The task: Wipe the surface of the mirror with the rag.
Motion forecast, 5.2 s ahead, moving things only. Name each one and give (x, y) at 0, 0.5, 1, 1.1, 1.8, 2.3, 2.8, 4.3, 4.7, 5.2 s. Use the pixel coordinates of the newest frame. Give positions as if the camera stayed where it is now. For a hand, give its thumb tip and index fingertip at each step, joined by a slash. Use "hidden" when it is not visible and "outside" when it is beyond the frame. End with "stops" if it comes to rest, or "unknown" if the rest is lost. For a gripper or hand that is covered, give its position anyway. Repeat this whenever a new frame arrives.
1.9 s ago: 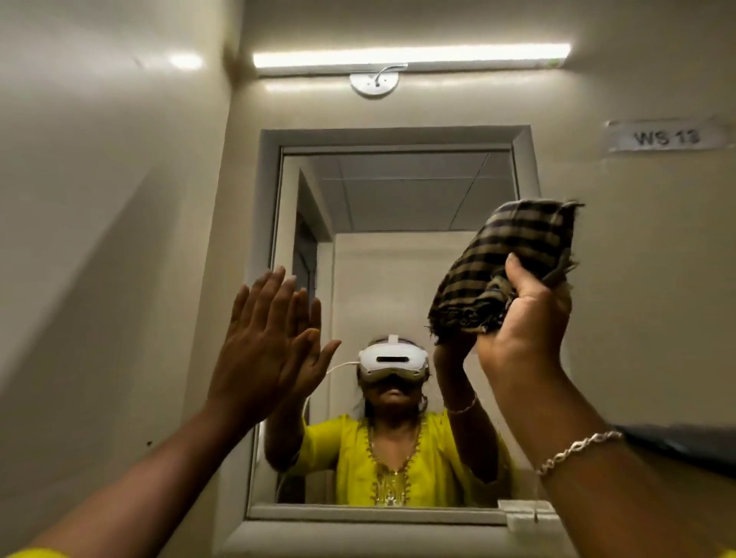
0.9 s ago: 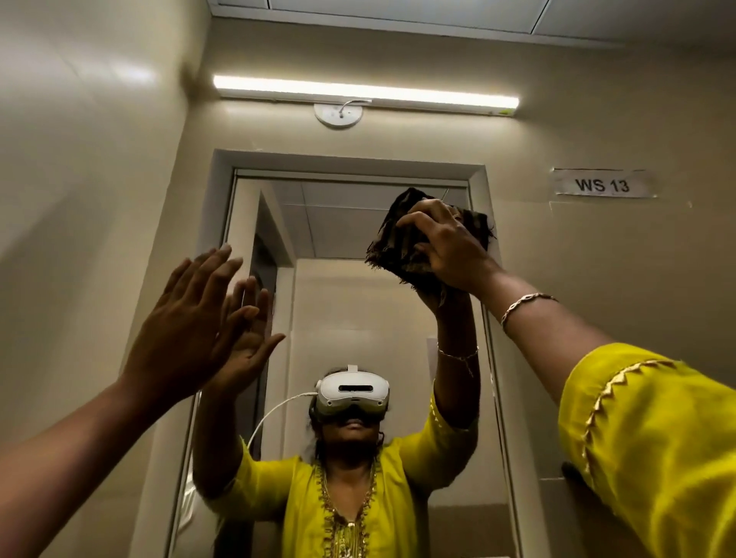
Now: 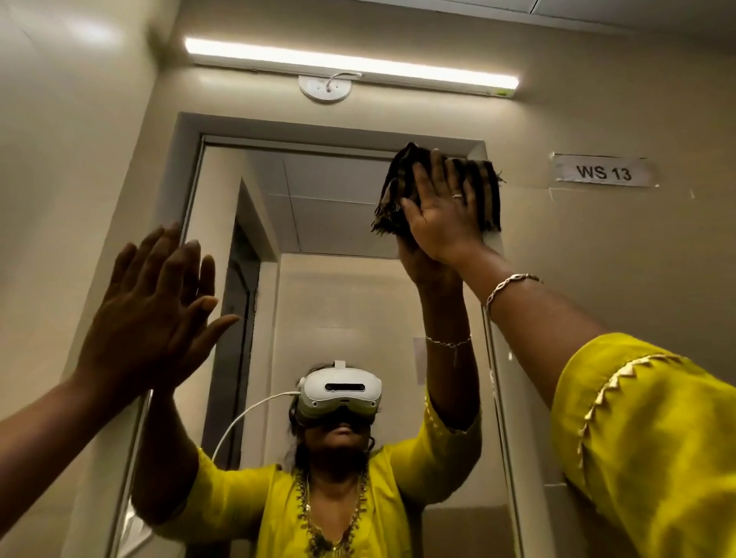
black and tan checkered rag: (437, 192) (433, 190) (308, 181) (279, 179) (256, 186) (386, 196) (448, 199) (250, 225) (346, 229) (453, 233)
left hand: (238, 305)/(195, 243) (232, 295)/(195, 241) (213, 293)/(173, 241) (215, 295)/(174, 241) (212, 288)/(173, 242) (226, 297)/(176, 249) (229, 298)/(179, 251) (209, 290)/(158, 236) (220, 295)/(164, 237) (220, 296)/(168, 240)
right hand: (404, 196)/(416, 155) (395, 187)/(418, 149) (258, 182)/(279, 137) (229, 179)/(250, 134) (212, 199)/(213, 152) (346, 206)/(352, 161) (409, 205)/(422, 162) (199, 240)/(208, 185) (302, 242)/(311, 194) (416, 245)/(424, 199)

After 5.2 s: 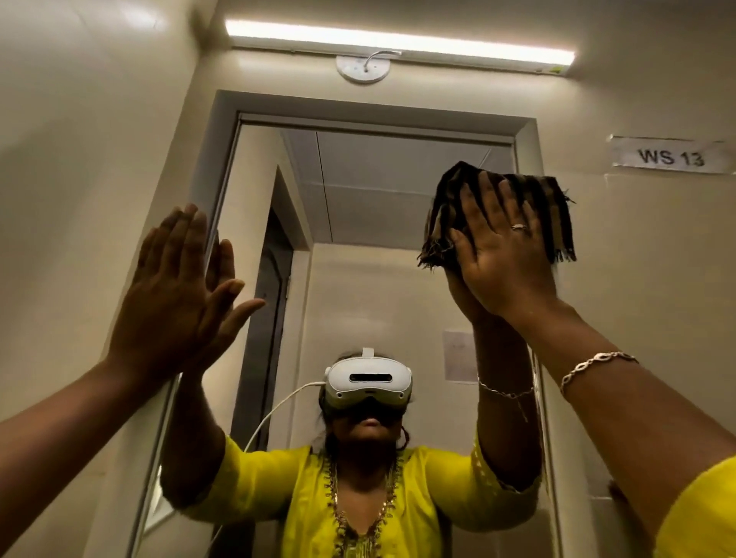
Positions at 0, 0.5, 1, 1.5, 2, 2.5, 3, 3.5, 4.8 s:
black and tan checkered rag: (497, 216) (499, 240) (370, 243) (282, 231) (270, 249) (341, 261) (450, 276) (497, 278) (281, 290)
left hand: (251, 273)/(203, 216) (243, 268)/(197, 212) (244, 269)/(197, 220) (212, 263)/(190, 211) (215, 263)/(191, 212) (238, 271)/(198, 218) (246, 274)/(207, 219) (242, 271)/(209, 218) (233, 285)/(212, 222)
right hand: (456, 228)/(466, 179) (450, 243)/(473, 196) (318, 249)/(342, 198) (218, 237)/(239, 182) (207, 264)/(223, 204) (287, 279)/(303, 231) (404, 293)/(411, 240) (451, 291)/(463, 240) (217, 314)/(245, 256)

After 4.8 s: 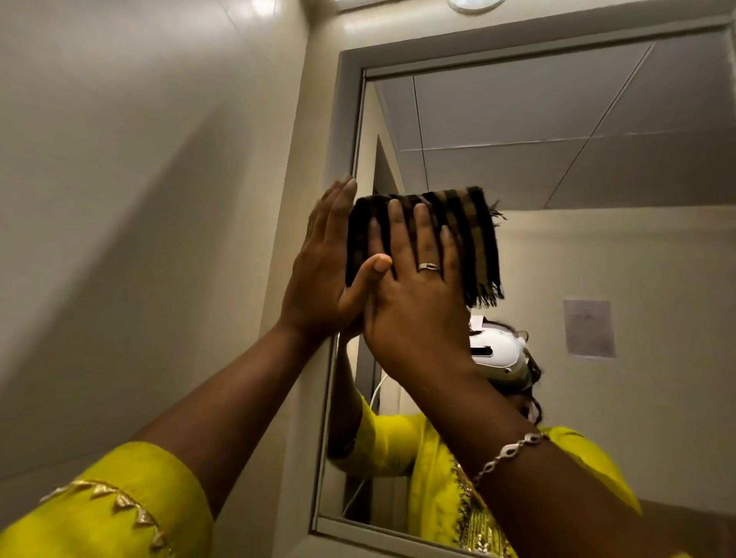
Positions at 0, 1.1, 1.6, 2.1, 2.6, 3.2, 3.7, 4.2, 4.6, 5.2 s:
black and tan checkered rag: (425, 246) (427, 273) (541, 296) (709, 304) outside (486, 340) (403, 329) (427, 360) (524, 377) (721, 408)
left hand: (390, 239)/(354, 183) (387, 317)/(346, 256) (400, 325)/(341, 256) (406, 319)/(341, 256) (402, 326)/(335, 263) (388, 330)/(338, 263) (367, 328)/(326, 264) (377, 349)/(337, 275) (395, 366)/(336, 290) (312, 412)/(313, 347)
right hand: (368, 273)/(385, 215) (373, 300)/(387, 244) (480, 323)/(490, 259) (636, 324)/(649, 256) (653, 336)/(679, 272) (420, 358)/(449, 294) (341, 364)/(363, 293) (371, 386)/(389, 318) (465, 405)/(476, 333) (647, 426)/(659, 350)

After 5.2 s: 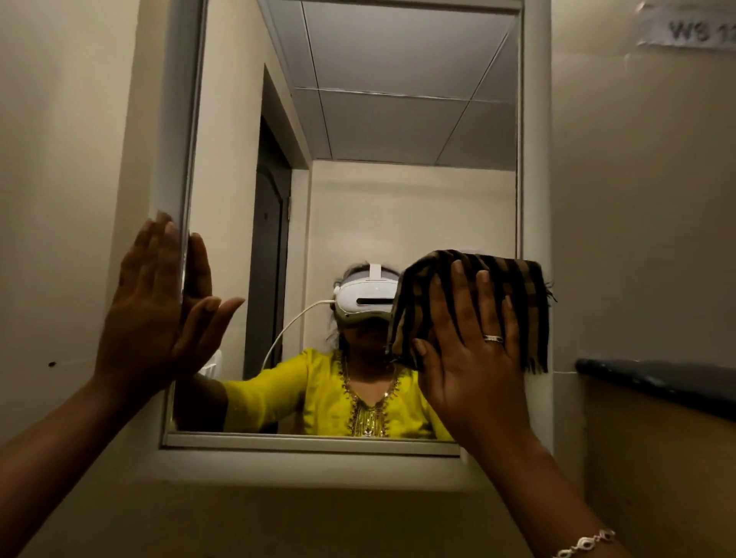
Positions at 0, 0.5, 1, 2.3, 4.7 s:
black and tan checkered rag: (470, 311) (476, 332) (370, 342) (266, 354) (430, 394)
left hand: (191, 357)/(192, 295) (236, 304)/(181, 239) (242, 304)/(184, 241) (191, 311)/(166, 253) (202, 322)/(170, 261)
right hand: (427, 328)/(443, 274) (425, 344)/(450, 293) (315, 360)/(344, 300) (217, 394)/(224, 324) (370, 412)/(396, 357)

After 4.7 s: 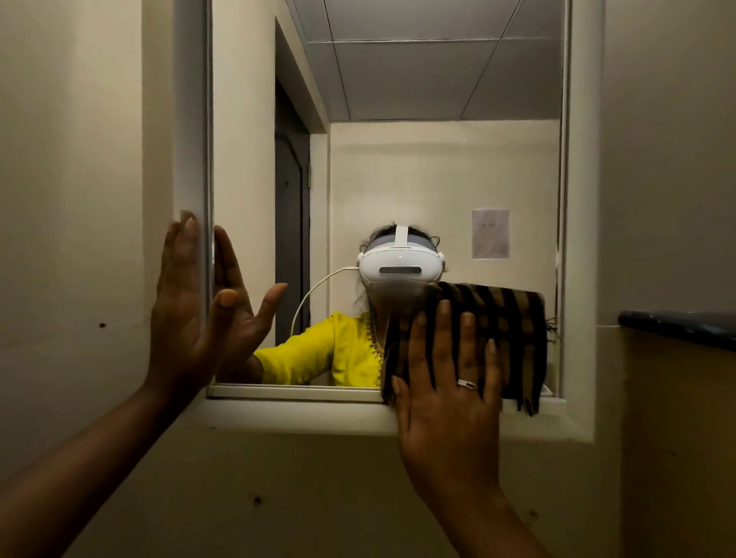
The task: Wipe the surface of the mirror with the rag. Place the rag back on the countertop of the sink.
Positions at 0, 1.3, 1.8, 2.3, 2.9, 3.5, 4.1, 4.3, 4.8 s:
black and tan checkered rag: (466, 345) (287, 376) (433, 379) (456, 391) (559, 499) outside outside outside outside
left hand: (236, 278)/(200, 219) (204, 291)/(193, 245) (219, 298)/(191, 247) (249, 296)/(206, 248) (501, 398)/(509, 347) outside outside outside outside
right hand: (405, 364)/(429, 311) (264, 412)/(258, 395) (415, 410)/(405, 381) (421, 414)/(425, 381) (556, 383)/(508, 381) outside outside outside outside

